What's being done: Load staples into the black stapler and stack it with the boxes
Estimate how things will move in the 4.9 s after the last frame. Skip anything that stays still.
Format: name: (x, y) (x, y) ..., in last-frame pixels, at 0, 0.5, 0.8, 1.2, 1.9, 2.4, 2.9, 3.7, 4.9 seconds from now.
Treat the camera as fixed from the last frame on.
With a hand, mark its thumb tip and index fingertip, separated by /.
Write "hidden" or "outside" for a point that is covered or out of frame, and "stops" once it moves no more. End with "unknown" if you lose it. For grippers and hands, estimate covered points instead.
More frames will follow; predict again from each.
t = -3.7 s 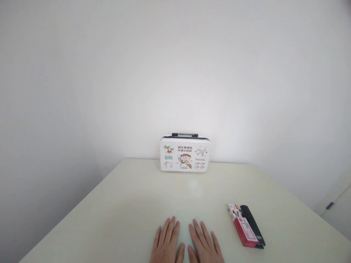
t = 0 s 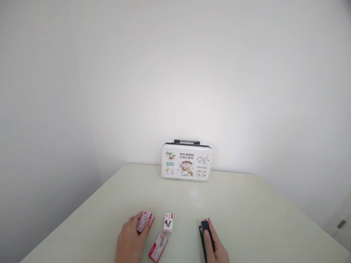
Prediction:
black stapler: (206, 238) (206, 236) (206, 240) (185, 241) (201, 242) (199, 242) (204, 241) stops
red staple box with gray picture: (159, 247) (160, 246) (161, 245) outside outside outside outside outside outside
red and white staple box: (143, 221) (132, 234) (125, 243) stops
right hand: (207, 231)/(208, 220) (203, 233)/(208, 220) (204, 239)/(206, 230) (182, 244)/(181, 229) (211, 247)/outside (201, 250)/(200, 254) (178, 243)/(177, 245) outside (224, 238)/(222, 230)

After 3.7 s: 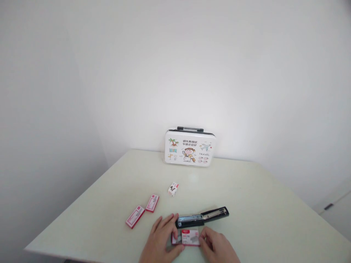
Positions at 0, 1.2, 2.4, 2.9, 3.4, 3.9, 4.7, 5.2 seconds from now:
black stapler: (202, 218) (203, 217) (190, 219) (193, 219) (191, 222) (191, 221) (198, 223) (180, 221)
red staple box with gray picture: (189, 237) (186, 238) (185, 238) (185, 238) (170, 243) (155, 224) (167, 200) hidden
red and white staple box: (152, 202) (152, 202) (152, 202) (152, 202) (152, 202) (153, 202) (165, 193) (159, 203)
small white box: (173, 188) (173, 188) (173, 188) (173, 188) (173, 188) (173, 188) (173, 189) (166, 203)
left hand: (177, 250)/(178, 240) (188, 247)/(187, 225) (185, 247)/(188, 229) (185, 248)/(188, 230) (170, 242)/(170, 231) (157, 221)/(156, 201) (169, 201)/(169, 184) (165, 213)/(167, 200)
right hand: (201, 238)/(202, 245) (224, 215)/(222, 209) (190, 222)/(189, 218) (195, 217)/(192, 212) (191, 225)/(189, 220) (193, 224)/(190, 219) (199, 222)/(200, 222) (180, 212)/(181, 218)

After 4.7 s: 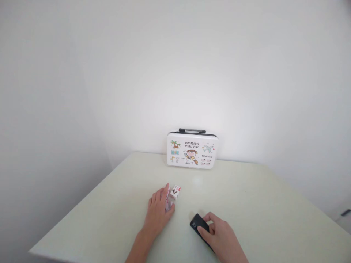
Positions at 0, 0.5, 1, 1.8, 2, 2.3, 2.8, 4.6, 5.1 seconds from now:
black stapler: (201, 228) (183, 226) (133, 210) (131, 207) (131, 207) (131, 207) (131, 207) (130, 205) (190, 221)
red staple box with gray picture: (169, 204) hidden hidden (118, 214) stops
red and white staple box: (167, 196) (161, 206) (124, 198) (121, 197) stops
small white box: (175, 192) (168, 207) (130, 198) stops
left hand: (171, 204)/(171, 186) (167, 217)/(169, 203) (125, 208)/(132, 196) (184, 228)/(184, 209) (185, 229)/(183, 209) unknown
right hand: (202, 227)/(204, 227) (182, 216)/(183, 222) (133, 206)/(135, 207) (194, 231)/(195, 212) (193, 232)/(194, 213) (194, 232)/(195, 213) (194, 232)/(194, 213) (129, 204)/(138, 189) (184, 224)/(179, 217)

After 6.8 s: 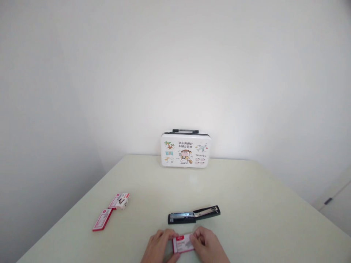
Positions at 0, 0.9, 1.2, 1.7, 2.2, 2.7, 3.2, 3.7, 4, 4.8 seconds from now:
red staple box with gray picture: (184, 243) (187, 239) (193, 238) (194, 240) stops
strip of silver staples: hidden hidden (183, 239) (179, 248) (176, 248) (186, 238) (183, 217) (179, 218) (180, 218) hidden
right hand: (190, 235)/(195, 244) (199, 235)/(196, 237) (205, 248)/(199, 233) (195, 249)/(189, 241) (185, 253)/(182, 250) (188, 244)/(184, 241) (187, 219)/(185, 220) (183, 219)/(182, 221) (186, 219)/(185, 220) (213, 211)/(211, 209)

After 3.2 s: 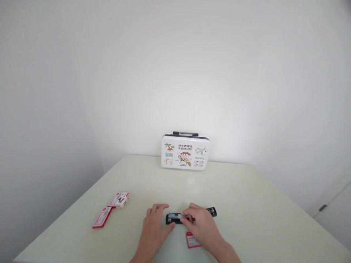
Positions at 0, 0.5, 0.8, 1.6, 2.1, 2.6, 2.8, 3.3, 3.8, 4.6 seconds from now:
black stapler: (190, 216) (189, 216) (188, 216) (193, 218) (175, 221) (204, 213) (205, 222) (185, 227) stops
red staple box with gray picture: (192, 240) (192, 240) (192, 240) (192, 240) (192, 240) (173, 231) (167, 229) (176, 234) stops
red and white staple box: (102, 217) (102, 217) (102, 217) (102, 217) (102, 217) (102, 217) (102, 217) (102, 217) (125, 230) (177, 229)
left hand: (172, 220)/(170, 211) (177, 226)/(177, 217) (177, 225)/(177, 217) (177, 227)/(178, 219) (177, 226)/(176, 222) (193, 246)/(206, 242) (164, 245)/(179, 220) (161, 229)/(161, 212) (128, 236)/(127, 216) (172, 235)/(173, 211)
right hand: (184, 218)/(182, 219) (180, 218)/(179, 220) (183, 218)/(183, 219) (209, 211)/(207, 210) (178, 227)/(176, 218) (201, 208)/(202, 208) (201, 215)/(200, 214) (182, 219)/(183, 216) (182, 221)/(183, 217) (186, 220)/(185, 217)

